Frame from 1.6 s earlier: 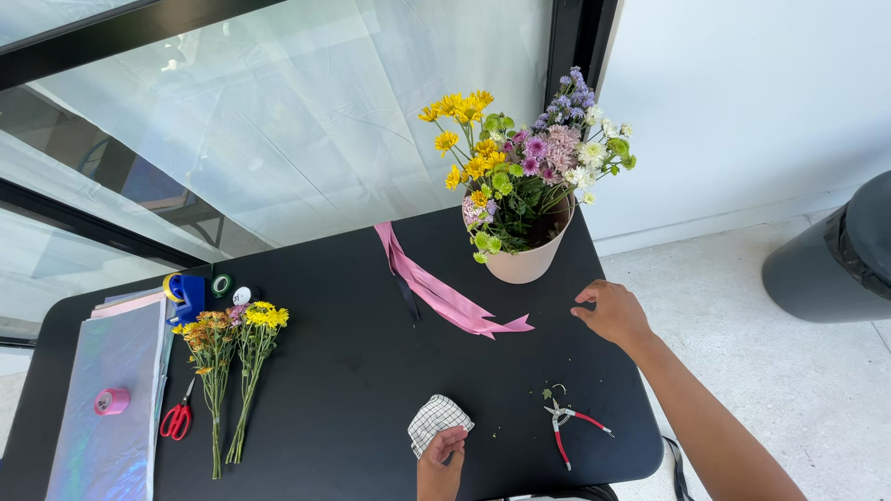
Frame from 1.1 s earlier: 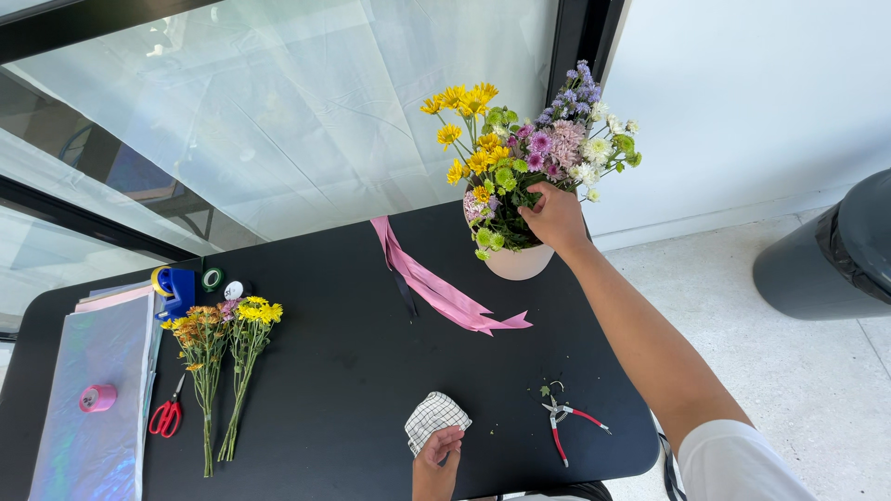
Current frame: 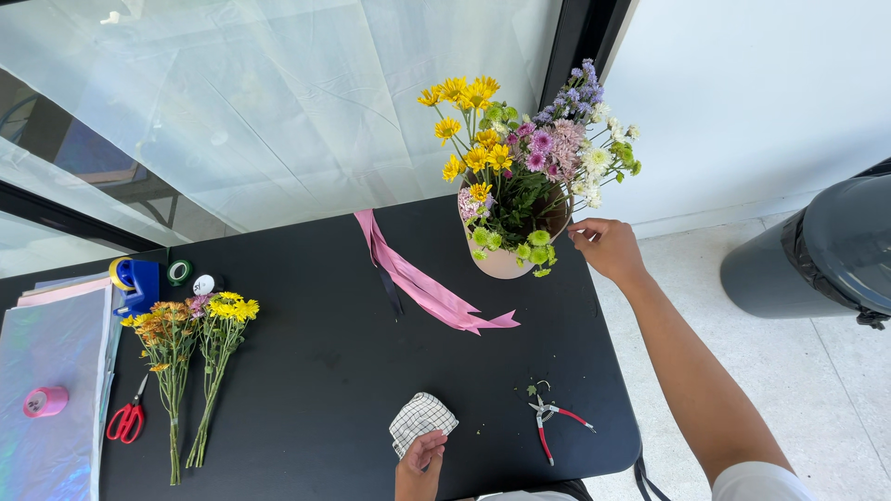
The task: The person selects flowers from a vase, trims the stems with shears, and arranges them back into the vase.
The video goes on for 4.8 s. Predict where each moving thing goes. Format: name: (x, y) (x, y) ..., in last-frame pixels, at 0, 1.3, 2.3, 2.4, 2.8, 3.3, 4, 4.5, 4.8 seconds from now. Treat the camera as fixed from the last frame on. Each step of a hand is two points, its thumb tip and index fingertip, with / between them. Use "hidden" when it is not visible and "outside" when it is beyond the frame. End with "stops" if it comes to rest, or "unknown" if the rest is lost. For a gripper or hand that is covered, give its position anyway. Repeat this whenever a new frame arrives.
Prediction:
white chrysanthemum stem: (585, 192) (575, 192) (565, 196) (561, 191) (552, 168) (547, 137) (582, 135) (595, 152) (602, 153)
left hand: (439, 450)/(443, 434) (440, 447)/(445, 431) (447, 445)/(454, 431) (448, 444)/(455, 429) (469, 391)/(479, 379) (535, 212)/(509, 179) (540, 187)/(547, 182) (510, 241)/(498, 216) (455, 378)/(459, 362)
right hand: (573, 233)/(568, 234) (557, 194)/(581, 205) (537, 212)/(533, 202) (536, 204)/(535, 192) (529, 190)/(558, 191) (540, 162)/(556, 166) (553, 192)/(591, 139) (557, 183)/(560, 184) (557, 183)/(559, 185)

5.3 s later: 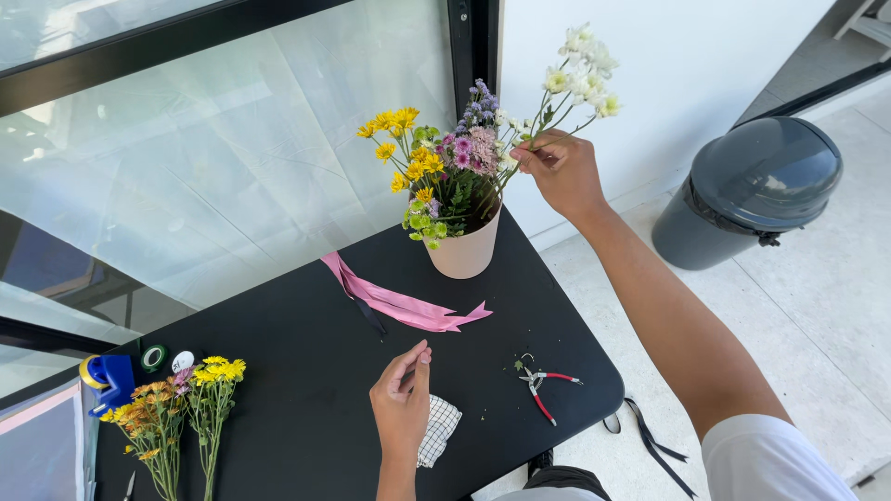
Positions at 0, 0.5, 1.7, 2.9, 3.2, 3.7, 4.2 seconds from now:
white chrysanthemum stem: (543, 122) (692, 342) outside outside outside (595, 474) (504, 431)
left hand: (424, 359)/(428, 345) (652, 450)/(637, 394) outside outside outside outside (408, 448)/(386, 431)
right hand: (514, 152)/(514, 155) (656, 379)/(659, 373) outside outside outside outside (456, 466)/(458, 462)

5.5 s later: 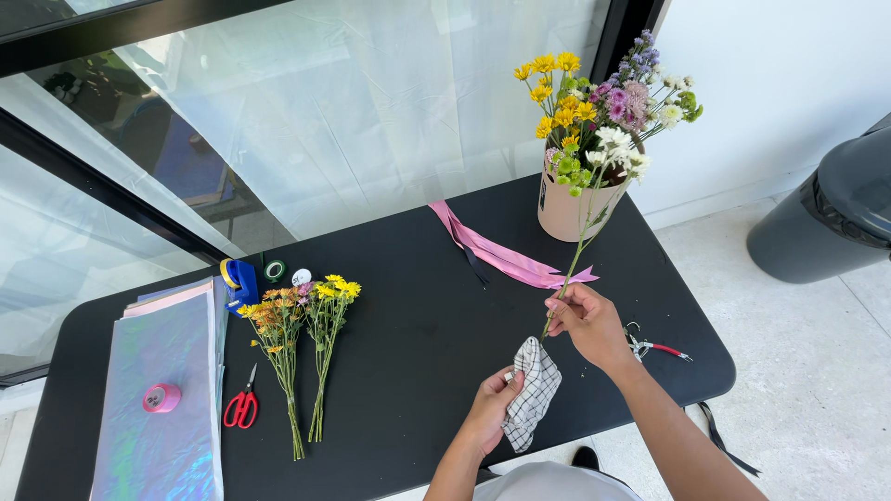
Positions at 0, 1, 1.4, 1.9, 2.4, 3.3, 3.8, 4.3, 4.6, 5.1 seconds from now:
white chrysanthemum stem: (582, 234) (612, 223) (628, 231) (642, 213) (659, 207) (721, 221) (665, 231) (755, 215) (690, 236) (584, 283)
white checkered cloth: (530, 392) (560, 393) (558, 383) (563, 378) (571, 399) (530, 369) (573, 385) (542, 408) (498, 375) (497, 383)
left hand: (524, 374)/(537, 370) (562, 380)/(564, 376) (553, 371)/(563, 373) (570, 375)/(563, 367) (579, 381)/(575, 378) (529, 361)/(537, 360) (575, 377)/(576, 369) (545, 386)/(543, 381) (507, 376)/(487, 358) (625, 398)/(626, 400)
right hand: (547, 304)/(554, 313) (577, 293)/(581, 298) (591, 285)/(585, 286) (599, 279)/(600, 277) (616, 283)/(616, 280) (661, 275)/(659, 270) (625, 291)/(621, 287) (692, 267)/(686, 263) (645, 298)/(644, 294) (596, 341)/(588, 336)

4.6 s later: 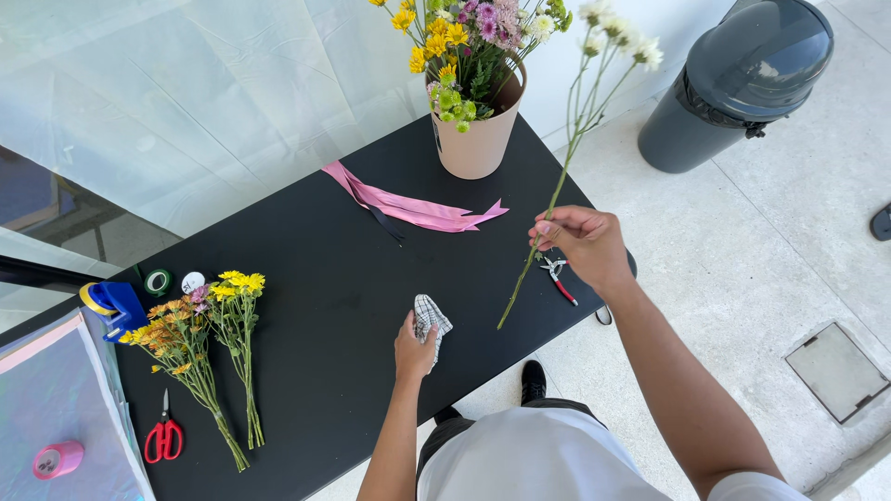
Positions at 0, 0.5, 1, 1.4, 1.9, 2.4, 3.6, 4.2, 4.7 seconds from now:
white chrysanthemum stem: (571, 153) (482, 221) (390, 334) (402, 357) (416, 321) (446, 302) (476, 281) (481, 288) (490, 284)
red-handled pruning shears: (557, 274) (557, 274) (579, 259) (576, 257) (586, 264) (614, 261) (615, 258) (602, 266) (597, 268)
left hand: (434, 328)/(413, 315) (540, 323)/(542, 324) (524, 322)/(531, 324) (526, 316)/(530, 314) (526, 291)/(533, 290) (538, 274)/(536, 270) (548, 267)/(542, 266) stops
right hand: (540, 225)/(538, 221) (504, 277)/(496, 274) (574, 300)/(587, 263) (570, 294)/(576, 257) (563, 289)/(557, 284) (587, 307)/(570, 273) (594, 302)/(588, 264) (589, 301)/(583, 270) (587, 300)/(583, 272)

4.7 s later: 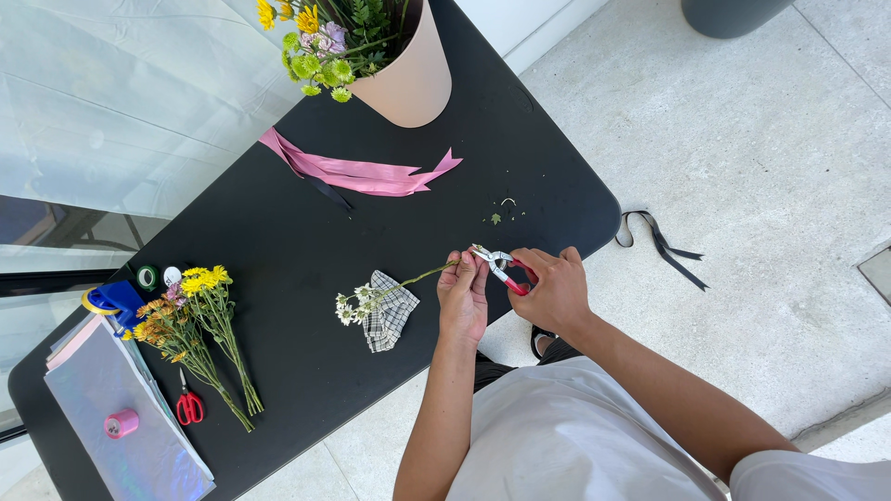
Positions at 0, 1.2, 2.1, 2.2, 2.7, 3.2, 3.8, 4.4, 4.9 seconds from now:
white chrysanthemum stem: (400, 284) (282, 350) (340, 265) (345, 275) (313, 308) (227, 323) (258, 295) (248, 300) (245, 308)
red-handled pruning shears: (504, 267) (520, 222) stops
left hand: (464, 254)/(461, 255) (441, 315)/(435, 319) (455, 354)/(451, 347) (451, 367)/(451, 358) (400, 418)/(400, 404) (286, 420)/(285, 411) (280, 377)/(283, 372) (274, 376)/(278, 374) (344, 388)/(351, 381)
right hand: (511, 293)/(506, 259) (516, 234)/(529, 204) (408, 328)/(393, 320) (396, 341)/(385, 335) (343, 381)/(343, 375) (255, 375)/(253, 374) (315, 364)/(325, 354) (316, 377)/(316, 376) (368, 376)/(376, 385)

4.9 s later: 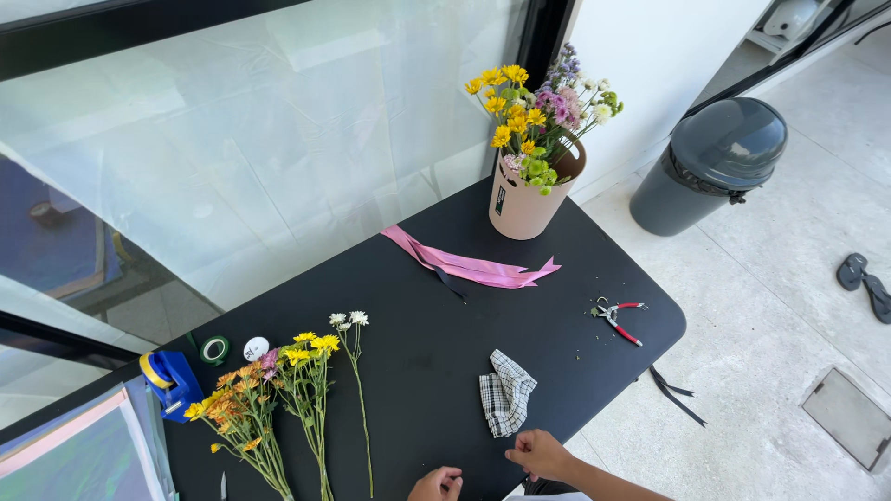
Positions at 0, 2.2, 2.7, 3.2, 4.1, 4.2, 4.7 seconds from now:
purple chrysanthemum stem: (553, 106) (537, 117) (543, 108) (577, 46) outside outside (618, 60)
right hand: (505, 454)/(521, 460) (526, 142)/(529, 140) (535, 129)/(535, 124) (583, 56)/(576, 53) outside outside (623, 65)/(623, 53)

